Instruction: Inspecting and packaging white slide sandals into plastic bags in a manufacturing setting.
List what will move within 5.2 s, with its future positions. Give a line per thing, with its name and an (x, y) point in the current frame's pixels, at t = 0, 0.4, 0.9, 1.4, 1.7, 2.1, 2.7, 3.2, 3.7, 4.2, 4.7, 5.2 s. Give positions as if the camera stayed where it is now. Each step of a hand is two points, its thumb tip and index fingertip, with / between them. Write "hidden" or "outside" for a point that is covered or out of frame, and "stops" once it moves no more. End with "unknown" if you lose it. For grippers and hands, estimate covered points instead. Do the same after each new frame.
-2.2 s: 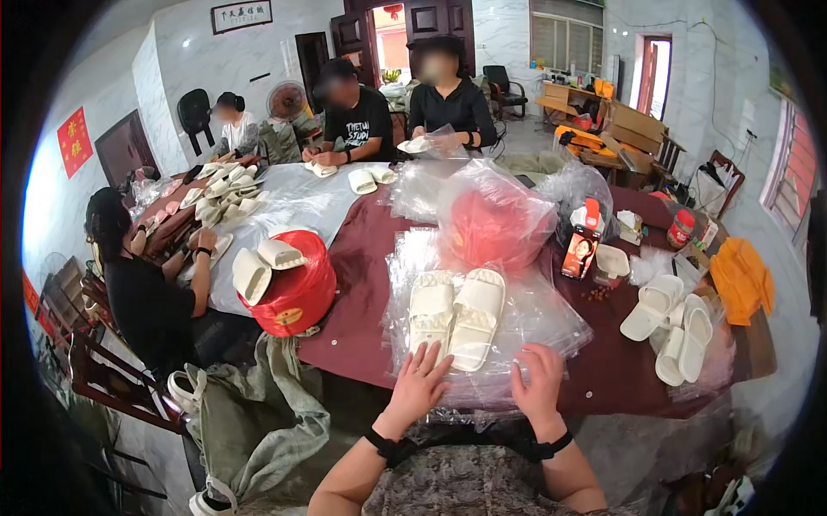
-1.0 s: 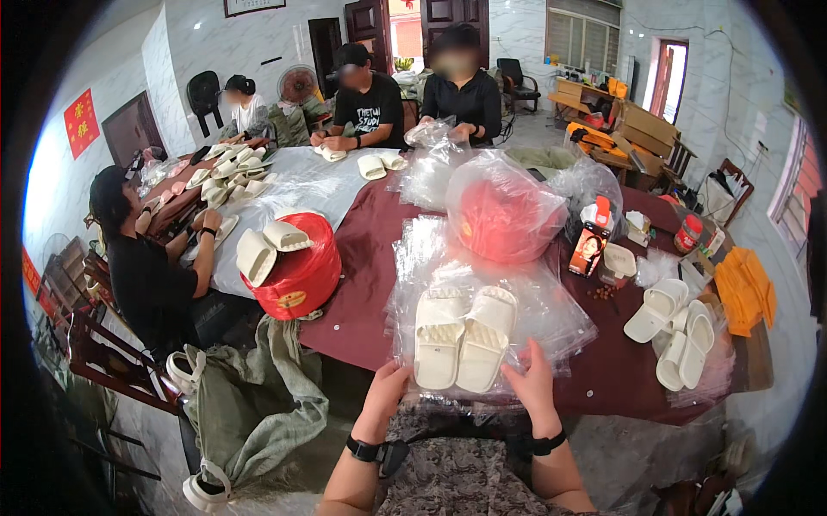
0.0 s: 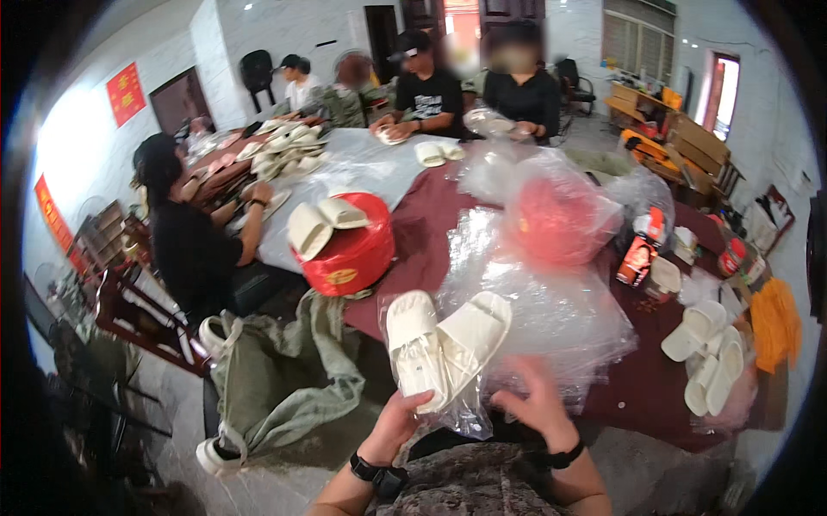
bagged pair of white sandals: (443, 351) (248, 323) hidden hidden hidden hidden hidden hidden hidden hidden hidden hidden
pair of white slide sandals: (323, 223) (323, 223) (323, 223) (323, 223) (323, 223) (323, 223) (332, 234) (339, 239) (401, 228) (538, 317) (525, 317) (525, 317)
left hand: (430, 392)/(431, 377) (265, 366)/(247, 358) (321, 416)/(316, 422) (317, 412)/(317, 413) (296, 344)/(286, 341) (308, 210)/(279, 198) (343, 227)/(330, 226) (337, 232)/(332, 232) (376, 220)/(387, 228) (500, 260)/(526, 276) (470, 324)/(454, 299) (450, 330)/(444, 305)
right hand: (493, 396)/(509, 357) (544, 367)/(562, 341) (543, 368)/(564, 341) (540, 367)/(560, 341) (543, 369)/(564, 343) (541, 370)/(562, 344) (540, 371)/(561, 345) (541, 371)/(561, 346) (540, 370)/(561, 345) (537, 367)/(559, 343) (591, 347)/(600, 332) (555, 354)/(584, 332)

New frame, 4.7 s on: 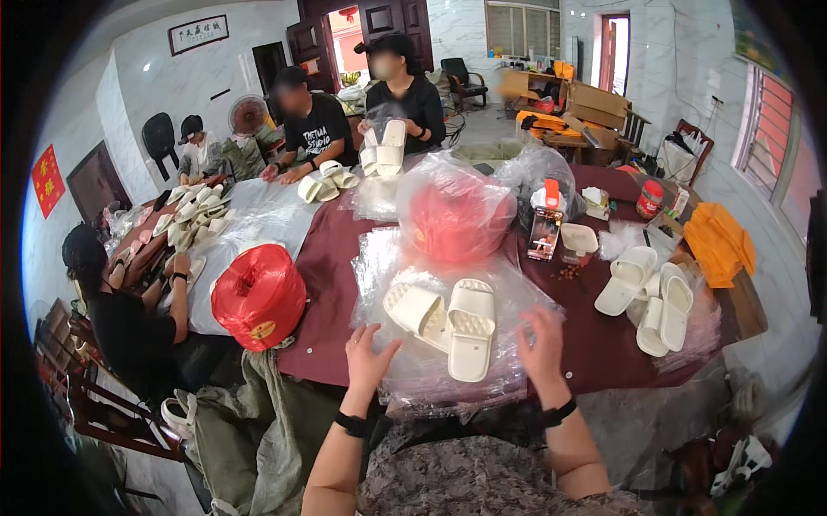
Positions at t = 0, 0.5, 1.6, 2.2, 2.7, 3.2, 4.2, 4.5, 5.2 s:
pair of white slide sandals: (447, 322) (447, 322) (434, 320) (440, 322) (438, 326) (506, 324) (480, 393) (510, 368) (478, 351)
clear plastic bag: hidden hidden hidden hidden hidden (428, 322) (451, 321) (452, 328) (457, 333)
left hand: (393, 342)/(372, 324) (378, 353)/(365, 332) (406, 323)/(385, 299) (403, 323)/(393, 306) (416, 337)/(393, 311) (440, 352)/(430, 324) (432, 321)/(438, 330) (452, 346)/(444, 320) (464, 353)/(473, 326)
right hand: (517, 332)/(522, 314) (487, 347)/(509, 318) (461, 343)/(493, 316) (477, 332)/(485, 310) (424, 329)/(448, 326) (521, 318)/(511, 330) (492, 396)/(502, 392) (511, 368)/(524, 375) (477, 344)/(489, 347)

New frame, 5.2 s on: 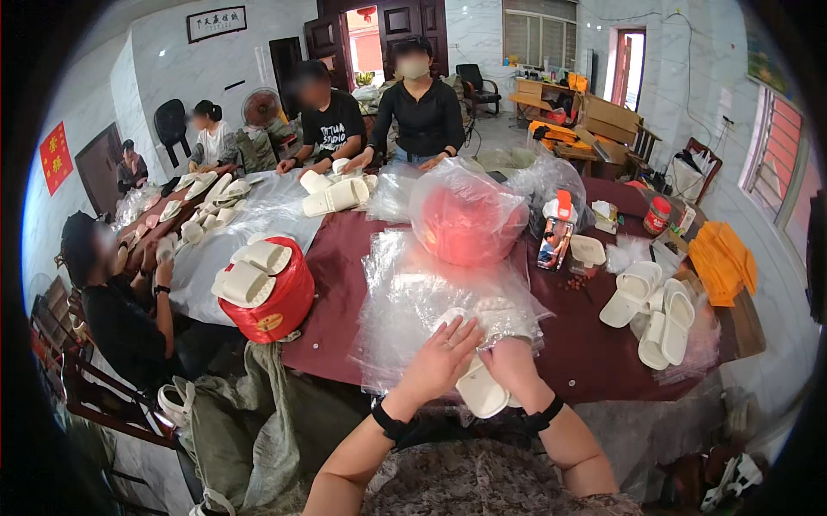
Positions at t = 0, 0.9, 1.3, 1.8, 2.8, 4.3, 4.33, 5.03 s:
pair of white slide sandals: (485, 355) (434, 316) (424, 310) (424, 310) (424, 310) (427, 302) (427, 301) (432, 313)
clear plastic bag: (465, 335) (450, 343) (445, 345) (436, 332) (431, 334) (443, 322) (443, 321) (439, 328)
left hand: (471, 356)/(481, 329) (431, 426)/(455, 399) (423, 430)/(427, 387) (418, 363)/(385, 342) (395, 370)/(383, 352) (360, 334)/(363, 329) (360, 335)/(362, 330) (406, 371)/(401, 347)
right hand: (483, 348)/(495, 351) (429, 306)/(440, 316) (419, 345)/(430, 318) (449, 377)/(449, 366) (439, 407)/(438, 378) (520, 299)/(513, 302) (520, 300)/(514, 303) (454, 369)/(453, 354)

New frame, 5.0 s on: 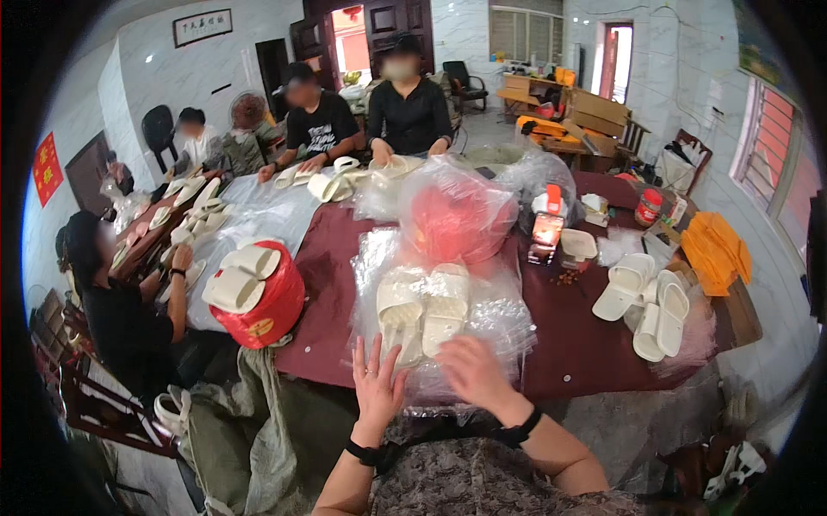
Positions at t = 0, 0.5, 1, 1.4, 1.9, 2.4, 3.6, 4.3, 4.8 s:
right hand: (447, 369)/(444, 355) (485, 366)/(482, 359) (491, 364)/(488, 358) (493, 361)/(490, 356) (560, 284)/(563, 280) (550, 284)/(553, 282) outside (479, 359)/(481, 352) (510, 357)/(519, 356)

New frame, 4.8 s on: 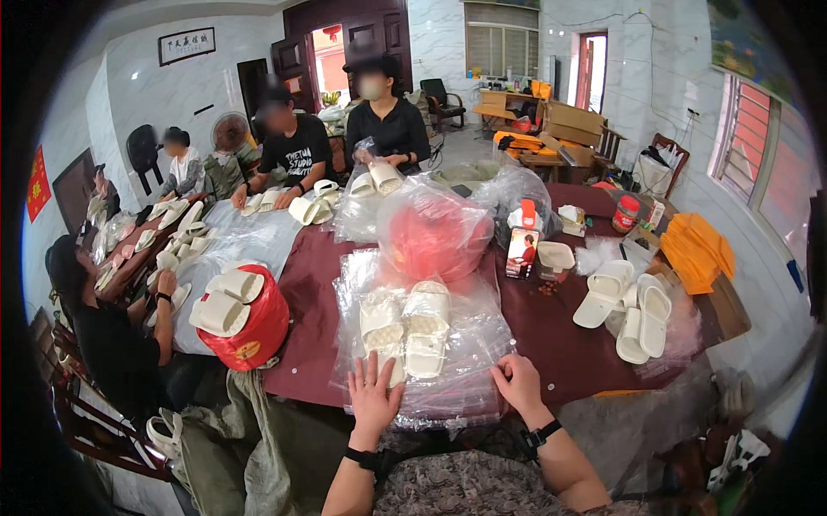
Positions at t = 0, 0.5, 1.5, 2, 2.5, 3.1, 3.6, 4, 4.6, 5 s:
pair of white slide sandals: (404, 332) (404, 332) (404, 332) (404, 332) (404, 332) (404, 332) (404, 332) (404, 332) (407, 336) (410, 353)
right hand: (494, 370)/(504, 368) (495, 367)/(503, 367) (486, 390)/(493, 381) (491, 375)/(502, 370) (490, 376)/(501, 373) (491, 375)/(501, 372) (492, 374)/(502, 371) (501, 363)/(507, 363) (427, 384)/(431, 357) (438, 396)/(441, 369)

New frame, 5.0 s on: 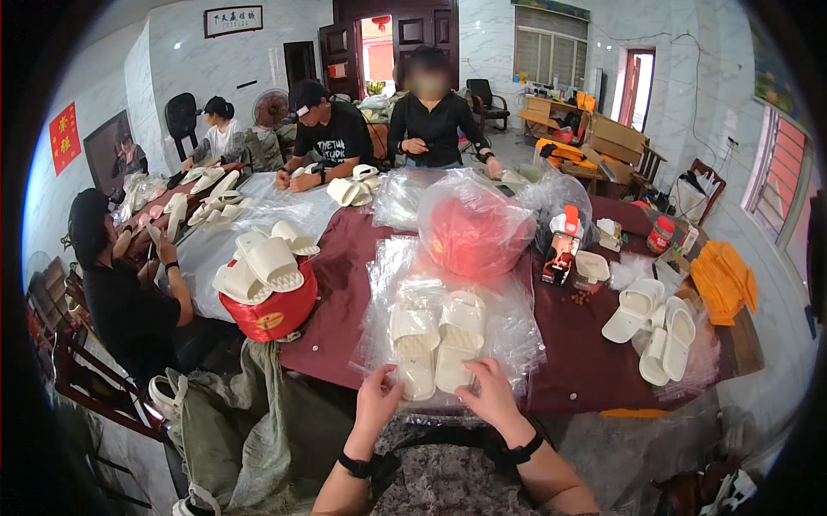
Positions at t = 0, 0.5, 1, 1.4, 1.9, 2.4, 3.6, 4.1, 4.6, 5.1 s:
pair of white slide sandals: (437, 343) (419, 378) (435, 340) (420, 373) (414, 379) (348, 373) hidden hidden hidden hidden
clear plastic bag: (439, 351) (419, 382) (436, 344) (422, 377) (419, 385) (353, 382) hidden hidden hidden hidden
pair of white slide sandals: (279, 250) (279, 250) (279, 250) (279, 250) (279, 250) (279, 250) (279, 250) (279, 250) (285, 254) (331, 242)
left hand: (402, 386)/(388, 369) (400, 415)/(407, 408) (416, 364)/(402, 363) (397, 402)/(405, 391) (409, 415)/(406, 398) (328, 420)/(328, 398) (274, 452)/(264, 449) (282, 245)/(258, 222) (293, 255)/(272, 237) (321, 237)/(313, 233)
right hand: (459, 391)/(466, 364) (451, 415)/(458, 388) (447, 395)/(453, 370) (457, 406)/(458, 385) (463, 398)/(462, 378) (473, 382)/(479, 355) (474, 382)/(482, 354) (470, 382)/(478, 355) stops

